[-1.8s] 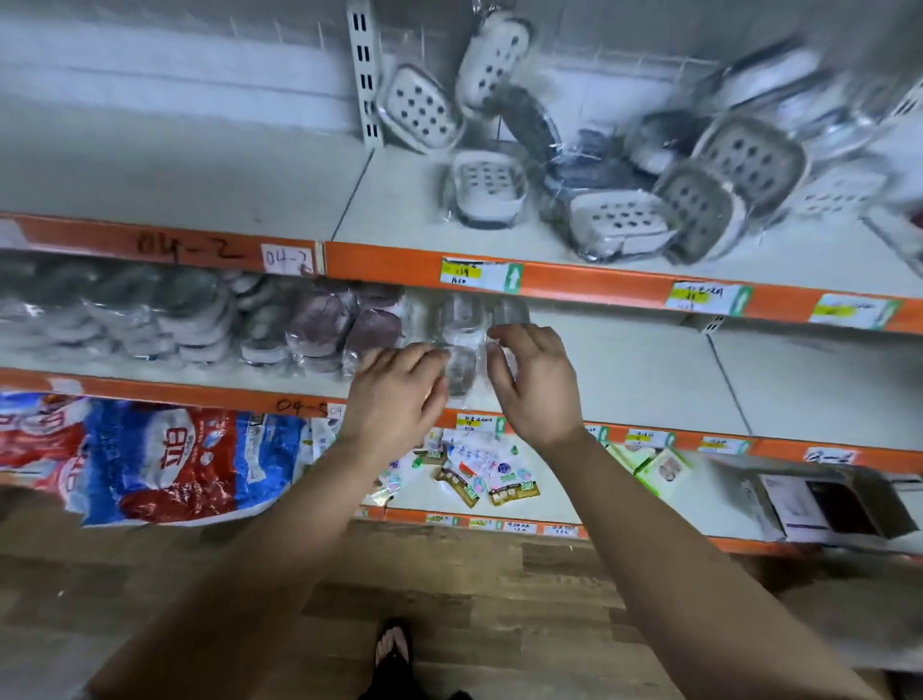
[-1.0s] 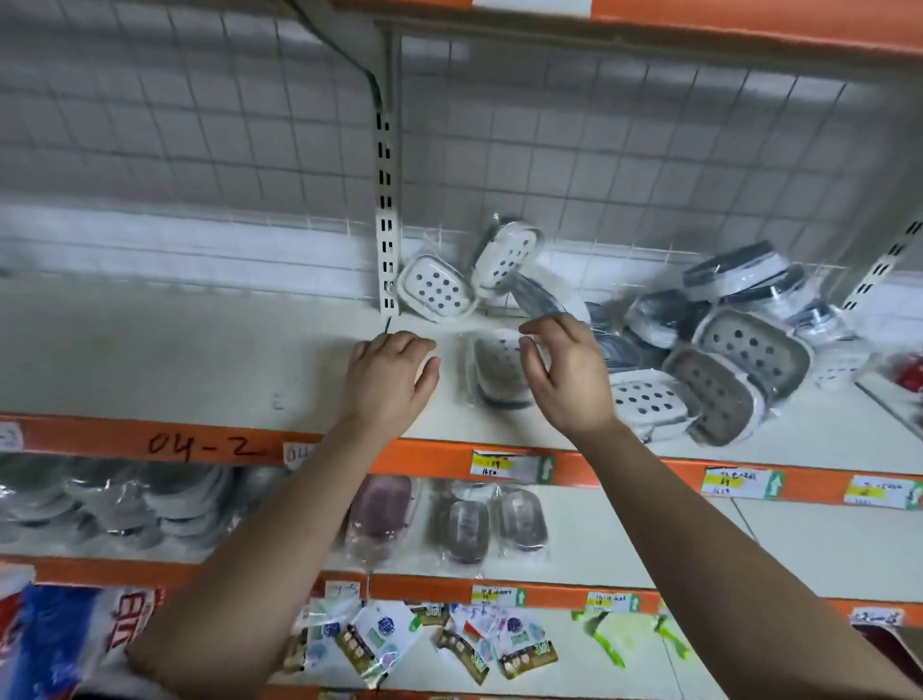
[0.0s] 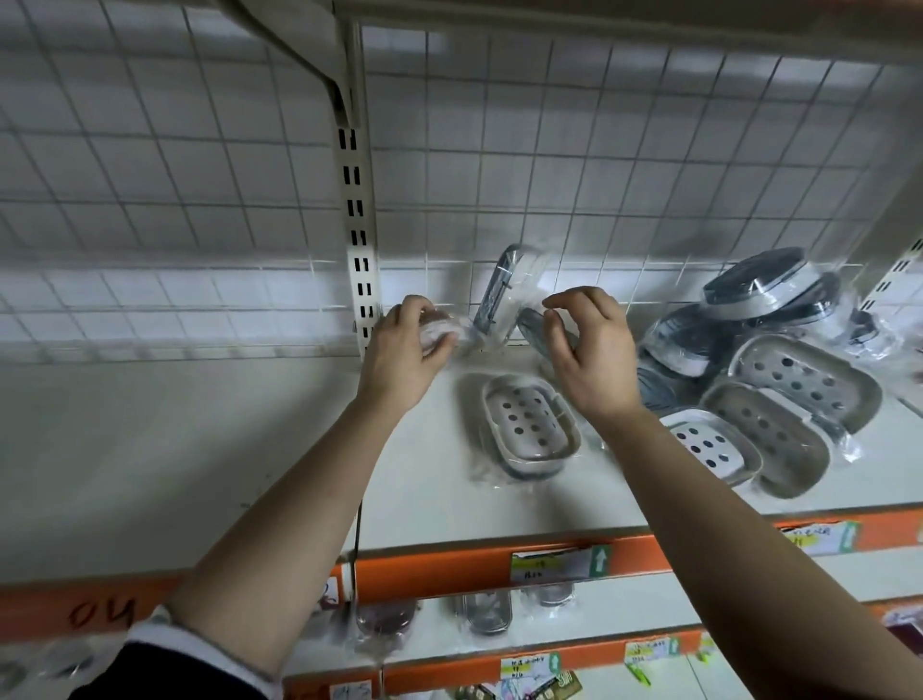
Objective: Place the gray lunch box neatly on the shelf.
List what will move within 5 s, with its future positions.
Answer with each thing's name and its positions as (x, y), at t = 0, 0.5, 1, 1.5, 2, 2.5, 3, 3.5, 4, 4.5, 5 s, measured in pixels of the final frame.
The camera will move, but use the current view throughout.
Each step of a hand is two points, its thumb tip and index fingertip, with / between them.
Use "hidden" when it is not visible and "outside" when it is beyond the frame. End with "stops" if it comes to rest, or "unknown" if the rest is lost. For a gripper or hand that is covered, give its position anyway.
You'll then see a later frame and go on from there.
gray-lidded wrapped box: (438, 332) (396, 411) (390, 424) (389, 425) (391, 423) (402, 443) (576, 596) outside (525, 617) (523, 597) (527, 602)
blue-gray lidded wrapped box: (528, 424) (528, 424) (524, 421) (521, 432) (516, 432) (514, 457) (736, 633) outside (679, 669) (657, 640) (638, 573)
left hand: (450, 340)/(430, 316) (411, 472)/(385, 429) (407, 456)/(386, 439) (403, 455)/(388, 438) (414, 456)/(382, 449) (416, 471)/(390, 459) (605, 627)/(546, 590) outside (541, 631)/(517, 624) (539, 618)/(520, 616) (575, 667)/(571, 651)
right hand: (555, 312)/(549, 308) (536, 406)/(527, 396) (502, 472)/(516, 439) (533, 442)/(554, 426) (549, 438)/(546, 408) (510, 479)/(531, 422) (710, 655)/(687, 579) outside/(749, 692) (661, 676)/(664, 643) (637, 639)/(642, 615) (614, 564)/(623, 549)

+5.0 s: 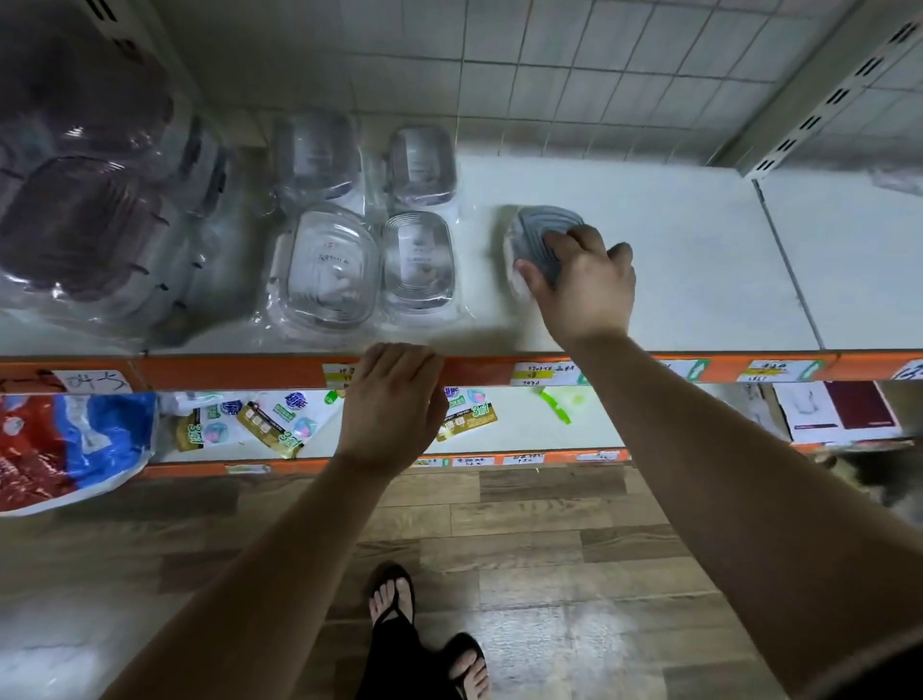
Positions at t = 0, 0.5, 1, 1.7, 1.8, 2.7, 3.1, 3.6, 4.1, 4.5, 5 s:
blue-gray lidded wrapped box: (545, 248) (540, 184) (570, 192) stops
left hand: (429, 383)/(431, 366) (443, 360)/(435, 367) (446, 372)/(430, 377) (587, 511)/(513, 478) (643, 515)/(545, 459) unknown
right hand: (526, 259)/(551, 245) (532, 192)/(555, 186) (537, 246)/(556, 218) (751, 344)/(729, 283) outside/(861, 224) unknown

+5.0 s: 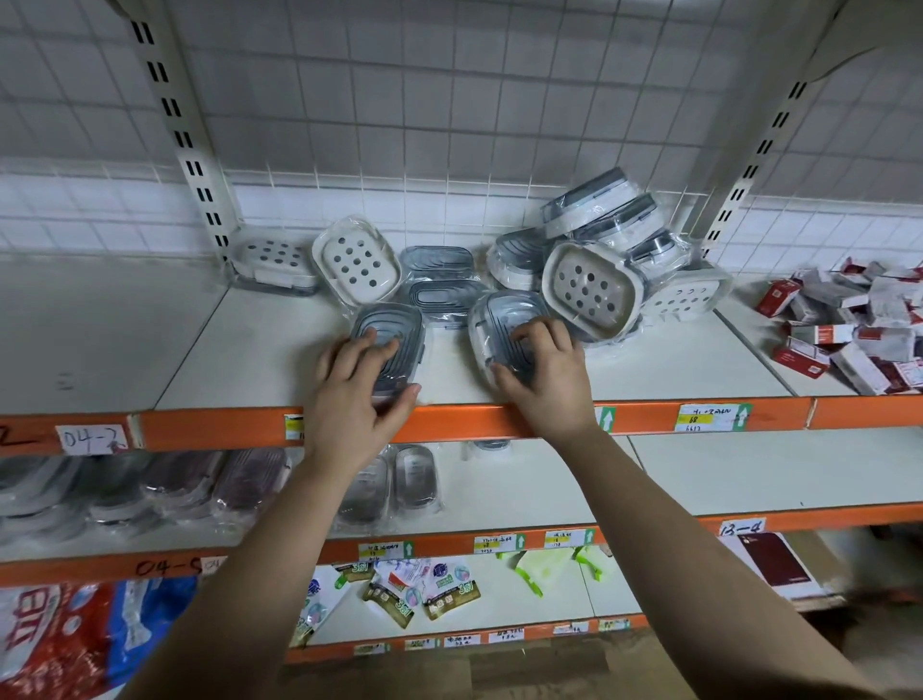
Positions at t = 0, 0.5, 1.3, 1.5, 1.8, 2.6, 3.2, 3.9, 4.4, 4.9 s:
blue-gray lidded wrapped box: (388, 346) (404, 337) (539, 550) (527, 547) (509, 520) (498, 476) stops
blue-gray lidded wrapped box: (511, 336) (536, 357) (656, 531) (624, 530) (589, 520) (539, 428) (564, 441) stops
blue-gray lidded wrapped box: (591, 290) (591, 290) (591, 290) (591, 290) (591, 290) (591, 290) (591, 290) (591, 290) (591, 290) (553, 291)
left hand: (411, 383)/(390, 350) (413, 369)/(396, 336) (559, 588)/(529, 545) (548, 579)/(521, 545) (527, 539)/(508, 513) (515, 502)/(501, 478) (525, 516)/(512, 502) (560, 454)/(535, 441) (489, 361)/(470, 354) (478, 353)/(459, 344)
right hand: (495, 367)/(514, 346) (525, 380)/(541, 355) (641, 553)/(654, 527) (612, 545)/(621, 527) (582, 534)/(591, 520) (535, 426)/(543, 422) (569, 484)/(566, 469) (668, 422)/(656, 413) (640, 303)/(657, 279) (573, 314)/(585, 296)

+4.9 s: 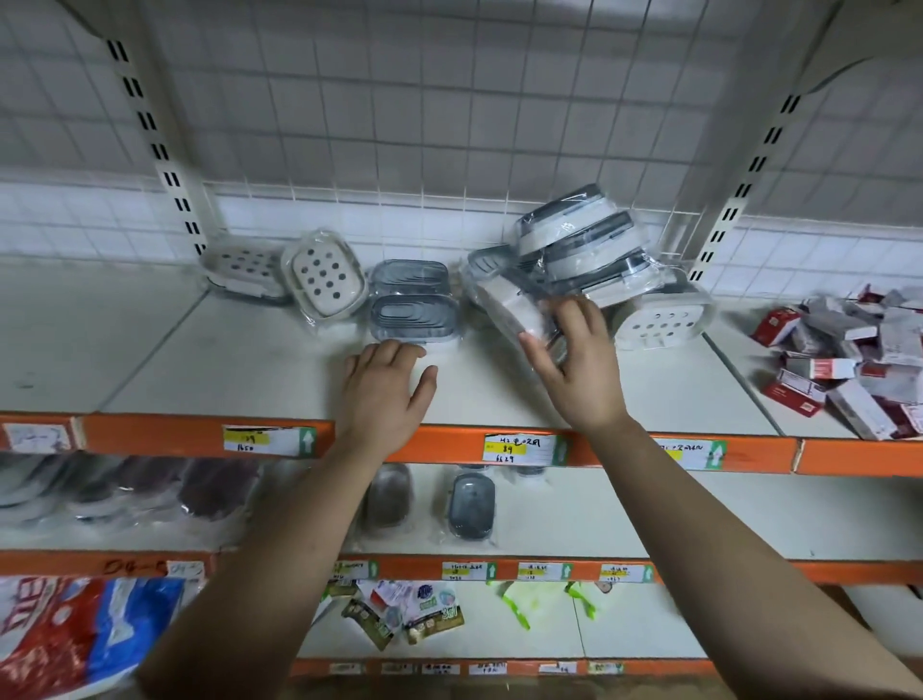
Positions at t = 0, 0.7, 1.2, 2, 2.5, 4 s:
blue-gray lidded wrapped box: (516, 310) (477, 342) (478, 341) (476, 341) (479, 343) (537, 543)
blue-gray lidded wrapped box: (325, 276) (325, 276) (315, 268) (324, 312) (328, 321) (467, 547)
left hand: (428, 372)/(416, 361) (370, 326)/(370, 317) (377, 299)/(363, 287) (326, 319)/(293, 308) (340, 342)/(327, 320) (489, 574)/(466, 548)
right hand: (526, 335)/(541, 317) (458, 377)/(474, 338) (462, 372)/(476, 338) (463, 372)/(474, 339) (471, 373)/(478, 346) (532, 558)/(538, 539)

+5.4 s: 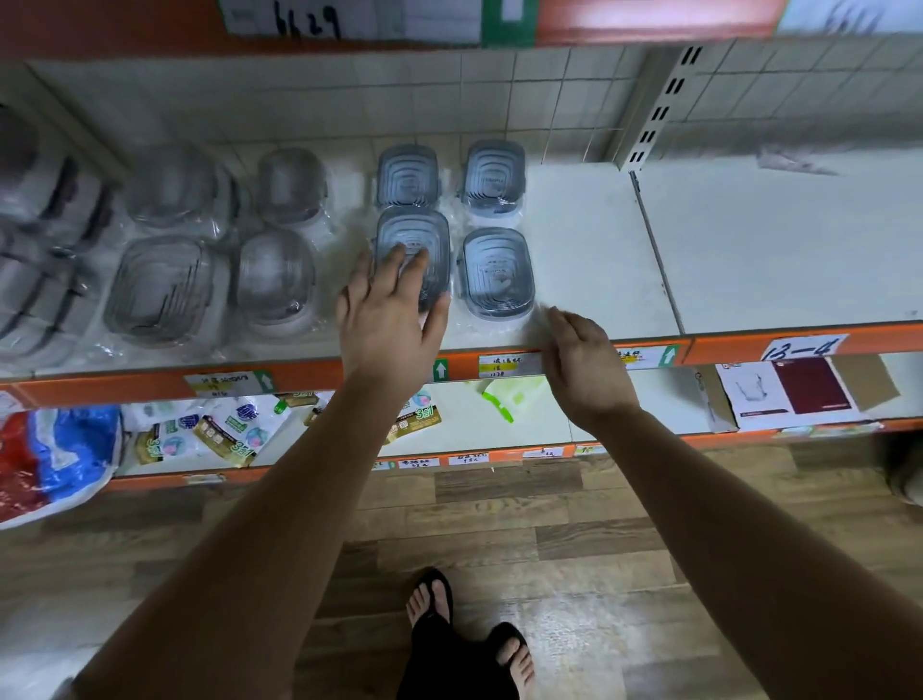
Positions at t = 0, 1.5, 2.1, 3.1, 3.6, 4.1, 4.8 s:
blue-gray lidded wrapped box: hidden outside outside outside hidden (700, 437) (536, 288)
blue-gray lidded wrapped box: outside outside outside outside hidden (209, 426) (396, 259)
right hand: (553, 345)/(553, 310) outside outside outside unknown

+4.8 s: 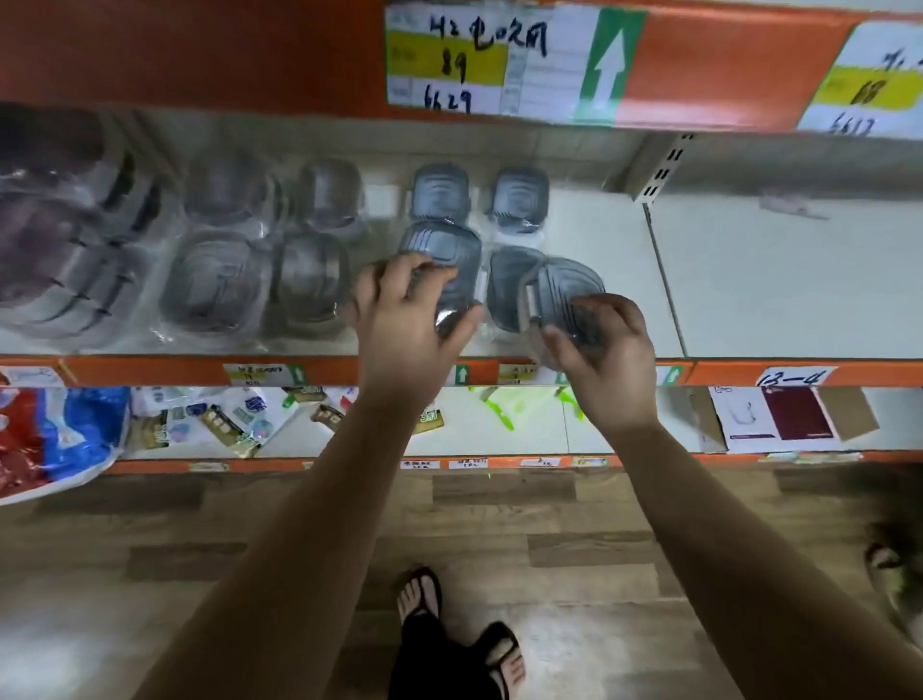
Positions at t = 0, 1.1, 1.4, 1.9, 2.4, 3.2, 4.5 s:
blue-gray lidded wrapped box: (562, 306) (521, 187) (521, 187) (521, 187) (521, 187) hidden hidden
blue-gray lidded wrapped box: (440, 271) (456, 283) (530, 300) (532, 262) (523, 286) stops
left hand: (475, 309)/(445, 279) (484, 323)/(457, 295) (560, 341)/(532, 313) (565, 295)/(537, 269) (520, 374)/(491, 349) outside outside
right hand: (553, 330)/(573, 307) (566, 233)/(562, 215) (605, 335)/(605, 330) (599, 348)/(599, 329) (633, 395)/(622, 373) outside outside

